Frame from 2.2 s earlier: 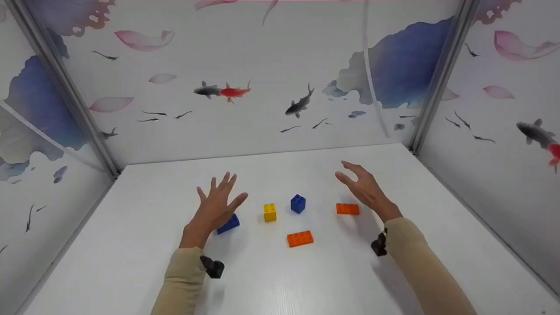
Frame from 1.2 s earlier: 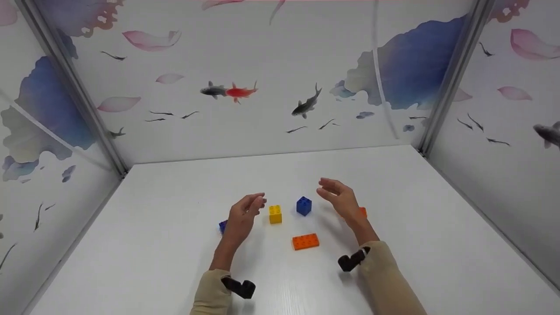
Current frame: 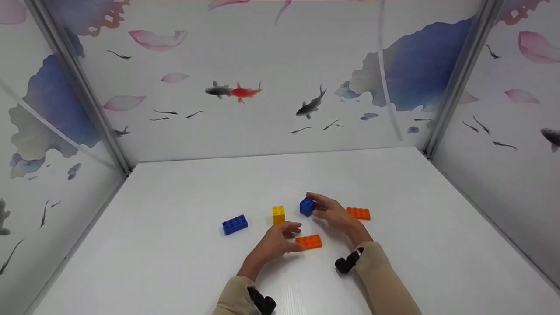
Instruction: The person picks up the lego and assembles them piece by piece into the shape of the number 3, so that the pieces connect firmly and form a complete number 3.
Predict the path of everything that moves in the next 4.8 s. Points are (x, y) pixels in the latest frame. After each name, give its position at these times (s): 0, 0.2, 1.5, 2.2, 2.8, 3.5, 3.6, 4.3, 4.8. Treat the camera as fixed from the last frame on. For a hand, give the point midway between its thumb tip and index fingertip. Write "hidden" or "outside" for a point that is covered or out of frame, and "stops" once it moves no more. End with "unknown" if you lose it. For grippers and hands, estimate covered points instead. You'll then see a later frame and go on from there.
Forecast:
small blue square brick: (307, 207) (307, 207) (303, 201) (313, 221) (316, 231) stops
right hand: (314, 203) (313, 204) (308, 201) (318, 221) (321, 230) (320, 233) stops

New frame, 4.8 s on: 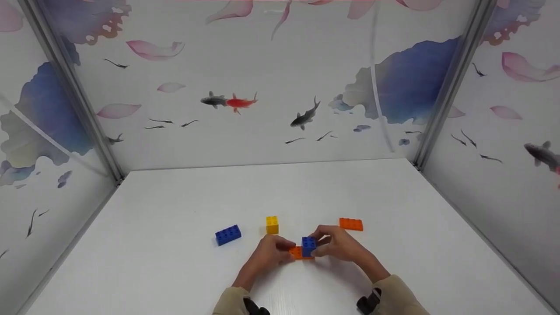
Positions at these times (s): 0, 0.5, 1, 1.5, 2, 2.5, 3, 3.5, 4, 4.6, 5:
long blue brick: (228, 234) (228, 234) (228, 234) (228, 234) (228, 234) (227, 234) (228, 234) (228, 231) (240, 213) (272, 219) (279, 223)
left hand: (299, 251) (298, 251) (277, 229) (235, 220) (228, 227) (226, 234) (227, 234) (227, 229) (239, 213) (269, 214) (278, 219)

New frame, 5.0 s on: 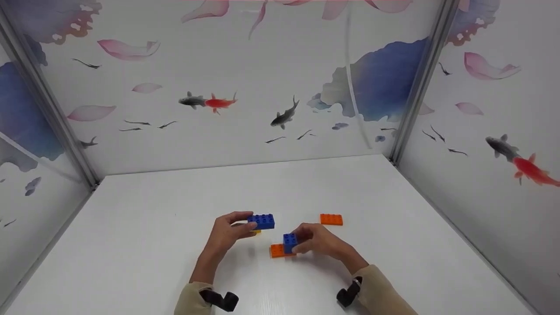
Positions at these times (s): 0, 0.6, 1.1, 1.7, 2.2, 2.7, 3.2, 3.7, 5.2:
long blue brick: (261, 221) (276, 226) (282, 233) (285, 235) stops
left hand: (259, 218) (274, 222) (280, 230) (283, 231) (283, 233) (283, 234) (283, 233) (284, 235) (257, 220)

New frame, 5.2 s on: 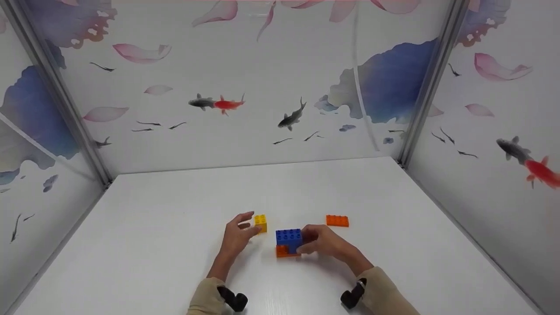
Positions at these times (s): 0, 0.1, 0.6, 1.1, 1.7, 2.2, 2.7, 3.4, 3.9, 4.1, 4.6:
yellow square brick: (261, 223) (261, 223) (261, 223) (266, 221) (276, 210) (290, 217) (294, 224) (296, 227) stops
left hand: (263, 220) (262, 221) (263, 221) (270, 218) (279, 206) (293, 213) (296, 219) (298, 223) (300, 225) stops

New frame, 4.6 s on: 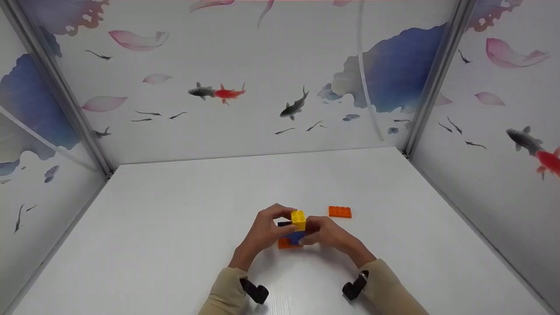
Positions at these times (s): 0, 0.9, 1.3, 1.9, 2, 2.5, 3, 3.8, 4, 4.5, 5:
left hand: (302, 219) (300, 218) (302, 218) (301, 219) (301, 220) (292, 220) (285, 227) stops
right hand: (302, 235) (301, 236) (302, 235) (301, 235) (301, 236) (301, 234) (301, 235) (305, 232) (312, 223) (335, 202) (348, 202)

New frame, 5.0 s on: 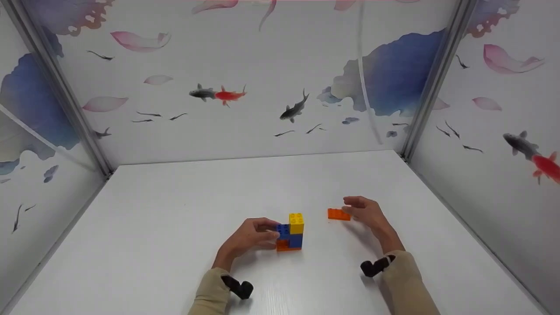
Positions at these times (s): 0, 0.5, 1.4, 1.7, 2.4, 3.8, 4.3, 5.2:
flat orange plate: (339, 214) (339, 214) (338, 214) (335, 212) (327, 199) (301, 203) (294, 212) (292, 216)
right hand: (347, 204) (350, 210) (348, 214) (345, 212) (337, 202) (310, 205) (303, 213) (300, 217)

